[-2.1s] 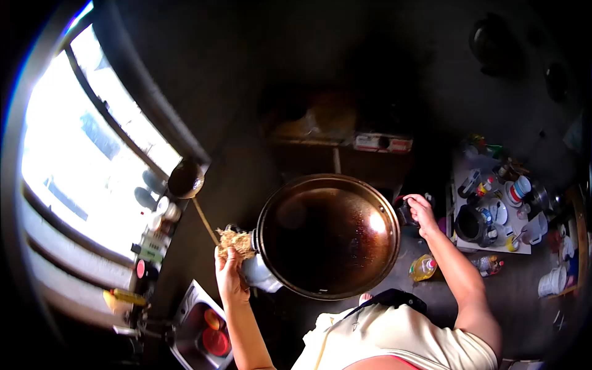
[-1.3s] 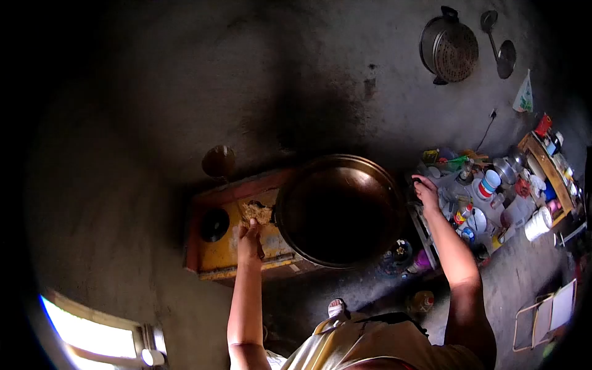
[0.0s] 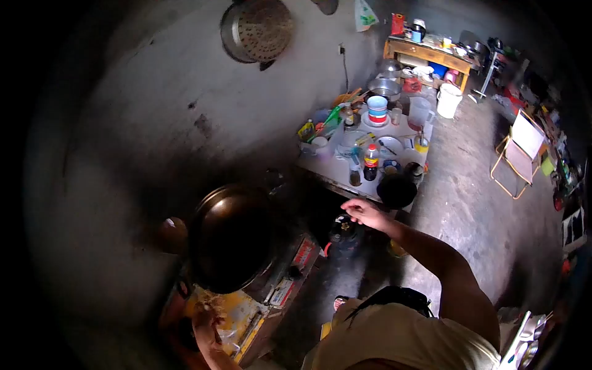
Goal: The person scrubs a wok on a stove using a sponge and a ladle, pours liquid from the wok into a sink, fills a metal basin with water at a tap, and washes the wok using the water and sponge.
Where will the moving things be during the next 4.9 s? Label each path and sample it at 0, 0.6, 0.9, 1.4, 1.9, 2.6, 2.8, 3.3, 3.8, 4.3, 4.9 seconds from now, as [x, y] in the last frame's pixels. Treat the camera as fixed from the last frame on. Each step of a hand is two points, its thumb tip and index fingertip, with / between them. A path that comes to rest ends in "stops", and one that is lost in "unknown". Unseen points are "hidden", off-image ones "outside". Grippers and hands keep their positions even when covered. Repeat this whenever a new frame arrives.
long-handled metal ladle: [182, 253] hidden hidden hidden [233, 264] hidden hidden hidden hidden hidden hidden
tan loofah sponge: [209, 302] [239, 286] [239, 291] [252, 305] hidden hidden hidden hidden hidden hidden hidden
left hand: [208, 308]/[206, 301] [236, 284]/[236, 285] [243, 292]/[238, 288] [252, 308]/[240, 297] [209, 325]/[198, 319] [313, 241]/[316, 225] [387, 278]/[387, 264] [420, 274]/[421, 262] [442, 277]/[444, 268] [497, 281]/[498, 274] [530, 258]/[529, 254]
right hand: [347, 210]/[343, 208] [455, 240]/[452, 240] [458, 253]/[456, 252] [463, 261]/[460, 260] [461, 266]/[458, 266] [464, 285]/[462, 286] [462, 303]/[461, 305] [452, 348]/[447, 351] outside [491, 363]/[488, 363] [515, 363]/[514, 360]

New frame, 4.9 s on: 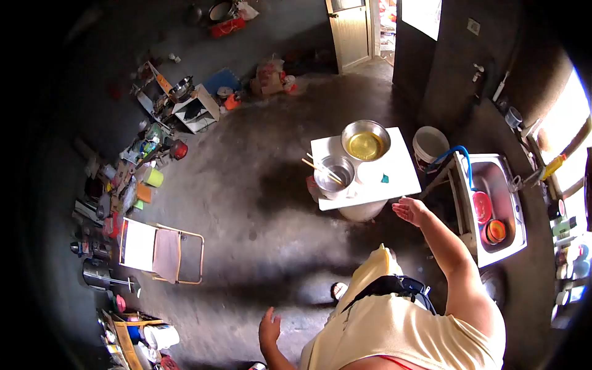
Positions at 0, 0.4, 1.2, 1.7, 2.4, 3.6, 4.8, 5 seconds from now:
stainless steel basin: [365, 142] [365, 142] [384, 137] [425, 129] [485, 147] [507, 153] [280, 120] [255, 121]
left hand: [279, 316]/[271, 309] [313, 318]/[305, 316] [324, 293]/[314, 293] [313, 252]/[306, 249] [324, 210]/[322, 206] [343, 199]/[338, 193] [230, 289]/[229, 290] [213, 263]/[213, 263]
right hand: [403, 197]/[398, 202] [388, 159]/[388, 164] [394, 153]/[393, 159] [431, 152]/[427, 156] [478, 174]/[475, 175] [491, 177]/[487, 168] [305, 136]/[307, 140] [281, 134]/[283, 137]

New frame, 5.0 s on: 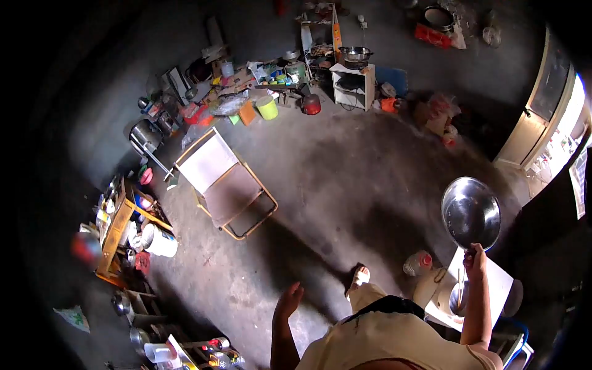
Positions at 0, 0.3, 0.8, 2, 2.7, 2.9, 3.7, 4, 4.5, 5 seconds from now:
stainless steel basin: [471, 215] [459, 185] [474, 181] [537, 232] [555, 271] [558, 281] [564, 292] stops
left hand: [299, 290]/[296, 285] [284, 285]/[285, 290] [310, 198]/[309, 202] [463, 153]/[460, 153] [566, 227]/[567, 232] [578, 251]/[579, 257] unknown
right hand: [473, 243]/[473, 249] [464, 211]/[463, 216] [470, 201]/[468, 202] [528, 235]/[525, 235] [549, 269]/[547, 267] [552, 279]/[551, 277] [558, 291]/[557, 287] [560, 289]/[559, 285] stops

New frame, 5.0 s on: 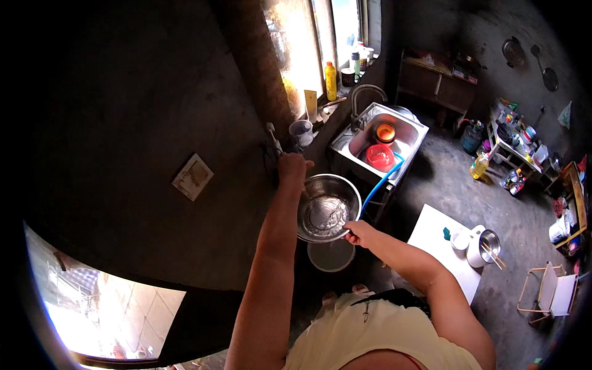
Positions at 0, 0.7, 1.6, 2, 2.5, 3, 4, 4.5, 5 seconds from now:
stainless steel basin: [327, 208] [325, 209] [323, 208] [324, 210] [324, 215] [325, 215] [322, 212] [369, 247] [477, 318]
small tap handle: [292, 159] [292, 159] [293, 158] [294, 159] [294, 159] [293, 160] [294, 180] stops
left hand: [313, 165]/[297, 166] [313, 162]/[296, 163] [313, 160]/[299, 164] [313, 161]/[298, 164] [312, 161]/[298, 164] [310, 161]/[299, 163] [297, 182]/[303, 173] [298, 185]/[304, 177] [400, 280]/[400, 265]
right hand: [344, 225]/[344, 230] [341, 225]/[340, 230] [337, 224]/[336, 229] [338, 226]/[337, 231] [336, 230]/[335, 236] [336, 231]/[335, 235] [341, 230]/[340, 235] [385, 274]/[384, 282] [470, 344]/[469, 350]

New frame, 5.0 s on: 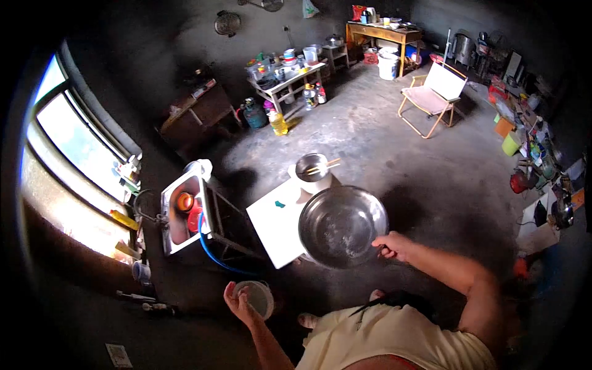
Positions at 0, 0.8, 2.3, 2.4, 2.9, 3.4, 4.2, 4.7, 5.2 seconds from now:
stainless steel basin: [343, 228] [468, 162] [300, 59] [289, 59] [243, 57] [213, 59] [200, 66] [196, 66] [180, 67]
left hand: [239, 292]/[229, 285] [301, 170]/[292, 164] [247, 108]/[242, 107] [241, 105]/[237, 103] [223, 116]/[218, 116] [192, 127]/[190, 127] [178, 107]/[177, 106] [178, 108]/[178, 106] [166, 120]/[165, 119]
right hand: [373, 243]/[380, 246] [480, 187]/[482, 190] [315, 59]/[317, 58] [302, 58]/[305, 57] [253, 54]/[256, 53] [220, 55]/[222, 55] [205, 60]/[206, 60] [200, 61]/[202, 62] [185, 63]/[186, 62]

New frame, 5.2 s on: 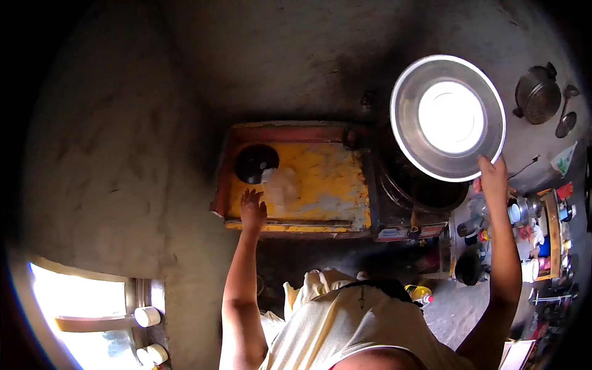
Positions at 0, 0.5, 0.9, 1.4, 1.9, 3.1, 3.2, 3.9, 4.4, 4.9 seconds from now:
long-handled metal ladle: [413, 199] [413, 199] [413, 199] [413, 199] [413, 199] [396, 150] [389, 150] [365, 136] [368, 137] [366, 141]
tan loofah sponge: [427, 159] [427, 159] [427, 159] [427, 159] [427, 159] [434, 198] [426, 201] [441, 161] [415, 188] [425, 130]
stainless steel basin: [448, 118] [295, 192] [328, 188] [324, 195] stops
left hand: [262, 203]/[261, 193] [244, 233]/[244, 223] [276, 237]/[273, 224] [319, 226]/[325, 217] [430, 208]/[436, 215] [390, 224]/[390, 217] [386, 223]/[386, 217] [380, 216]/[381, 216] stops
right hand: [480, 155]/[483, 149] [334, 210]/[335, 216] [339, 210]/[339, 214] [374, 243]/[358, 242] [462, 204]/[451, 199] [446, 197]/[433, 200] [437, 201]/[420, 204] [449, 173]/[444, 169] [431, 194]/[415, 195] [436, 137]/[423, 128]

